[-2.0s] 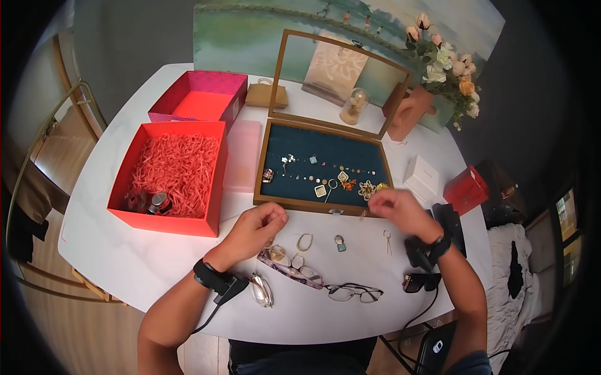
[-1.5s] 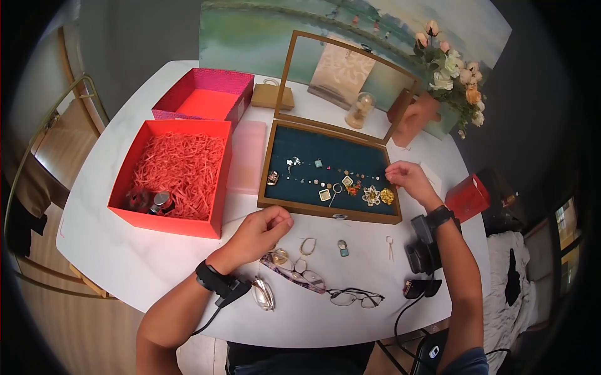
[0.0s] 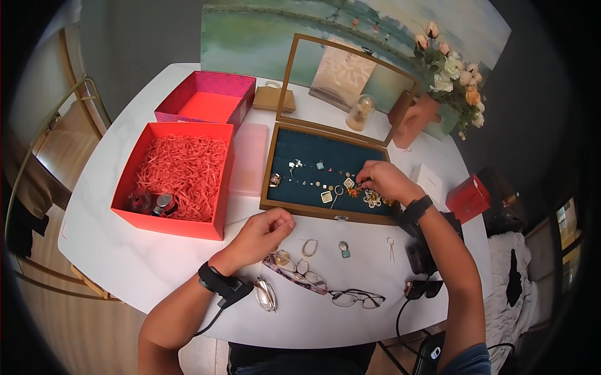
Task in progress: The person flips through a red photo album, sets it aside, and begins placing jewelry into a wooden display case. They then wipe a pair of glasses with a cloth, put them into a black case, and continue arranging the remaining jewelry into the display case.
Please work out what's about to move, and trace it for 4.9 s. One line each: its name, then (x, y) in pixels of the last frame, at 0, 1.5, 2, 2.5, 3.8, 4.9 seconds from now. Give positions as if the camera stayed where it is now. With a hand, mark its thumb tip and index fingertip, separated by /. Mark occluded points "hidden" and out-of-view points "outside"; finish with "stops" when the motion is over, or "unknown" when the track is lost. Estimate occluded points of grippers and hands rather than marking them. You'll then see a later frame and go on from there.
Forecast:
small gold stud earring: (359, 184) (368, 159) (360, 158) stops
right hand: (365, 186)/(361, 181) (373, 163)/(375, 162) (364, 158)/(361, 155) (360, 158)/(357, 154) (365, 162)/(358, 155) (393, 235)/(396, 232)

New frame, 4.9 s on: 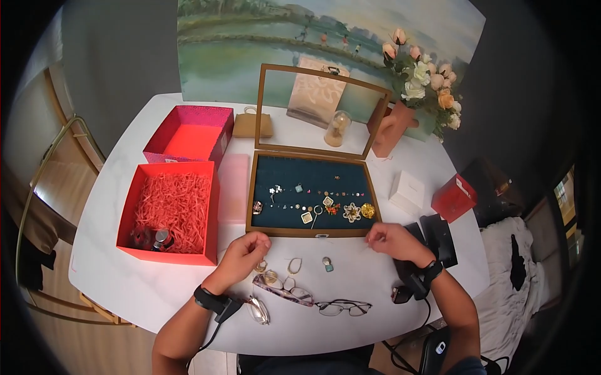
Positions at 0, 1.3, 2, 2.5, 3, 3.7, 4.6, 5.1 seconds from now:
teal square earring: (329, 268) (329, 268) (325, 265) (342, 217) (354, 179) stops
right hand: (372, 247)/(375, 244) (347, 182)/(347, 174) (326, 268)/(323, 259) (346, 232)/(341, 223) (355, 179)/(352, 173) (357, 181)/(353, 173) (358, 185)/(354, 174) (326, 270)/(320, 260)

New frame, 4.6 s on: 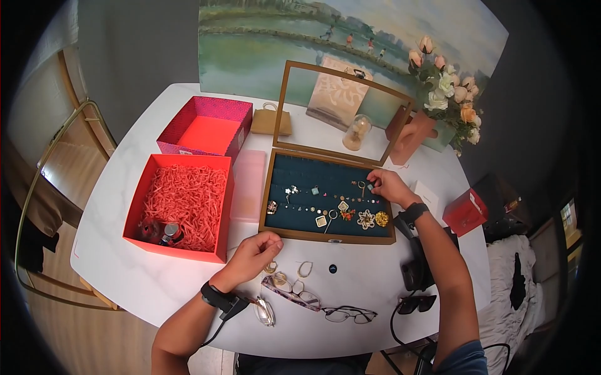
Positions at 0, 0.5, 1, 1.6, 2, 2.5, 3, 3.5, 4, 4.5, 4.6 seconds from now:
dark blue round earring: (332, 268) (333, 269) (344, 251) (349, 178) (348, 178) (345, 182) stops
oval hoop earring: (305, 269) (305, 269) (305, 269) (305, 269) (305, 269) (305, 269) (306, 271) (340, 272) (336, 234) (328, 178) (329, 179)
right hand: (373, 192)/(370, 180) (336, 276)/(332, 266) (347, 256)/(344, 247) (349, 185)/(348, 175) (348, 189)/(343, 176) (311, 273)/(305, 262) (310, 273)/(311, 268) (337, 269)/(338, 263) (343, 231)/(345, 229) (327, 176)/(326, 174) (328, 175)/(327, 172)

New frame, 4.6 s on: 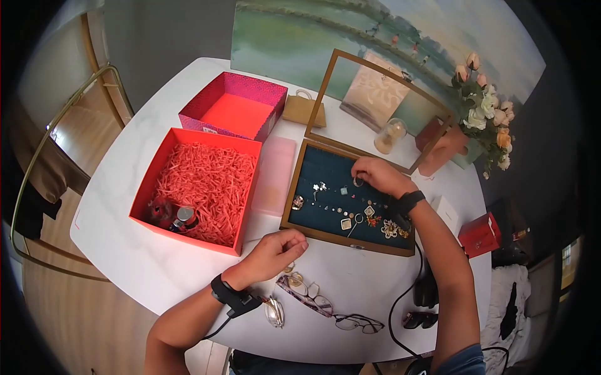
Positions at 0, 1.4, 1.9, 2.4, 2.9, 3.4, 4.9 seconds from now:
oval hoop earring: (313, 290) (313, 290) (313, 290) (323, 276) (383, 288) (391, 298) (323, 167)
left hand: (304, 247)/(303, 247) (316, 279)/(316, 274) (318, 275)/(315, 272) (324, 269)/(322, 266) (383, 293)/(383, 286) (385, 307)/(386, 296) (314, 177)/(316, 164)
right hand: (359, 176)/(358, 173) (355, 366)/(347, 354) (324, 370)/(316, 363) (376, 317)/(368, 310) (378, 294)/(378, 283) (385, 290)/(380, 288) (385, 294)/(383, 290)

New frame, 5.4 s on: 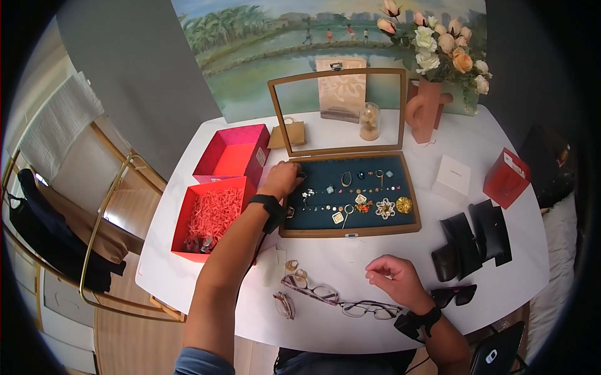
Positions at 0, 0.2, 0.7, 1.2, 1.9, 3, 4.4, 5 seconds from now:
chunky gold earring: (292, 265) (292, 265) (292, 265) (292, 265) hidden (308, 176) (306, 182) (307, 181)
chunky gold earring: (300, 276) (300, 276) (300, 276) (300, 276) (300, 276) (300, 276) (304, 267) (315, 193)
left hand: (300, 180)/(297, 174) (300, 179)/(297, 173) (301, 179)/(295, 177) (296, 186)/(299, 183) (291, 264)/(291, 262) (308, 181)/(305, 176) (303, 272)/(301, 270) (318, 200)/(318, 196)

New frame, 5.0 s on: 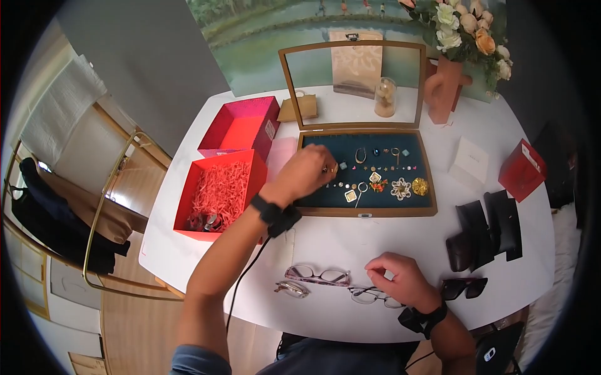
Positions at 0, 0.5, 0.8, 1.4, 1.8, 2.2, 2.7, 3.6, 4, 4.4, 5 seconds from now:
chunky gold earring: (328, 169) (331, 155) stops
tiny thin earring pin: (363, 243) (363, 243) (363, 243) (363, 243) (363, 243) (363, 243) (363, 243) (363, 243) (363, 246) (364, 242) (346, 143)
left hand: (331, 176)/(331, 172) (331, 157)/(330, 154) (320, 158)/(323, 146) (316, 160)/(318, 152) (319, 158)/(319, 149) (328, 158)/(329, 148) (330, 155)/(330, 148) (349, 272)/(347, 268) (348, 261)/(350, 256) (345, 254)/(353, 249) (342, 149)/(341, 143)

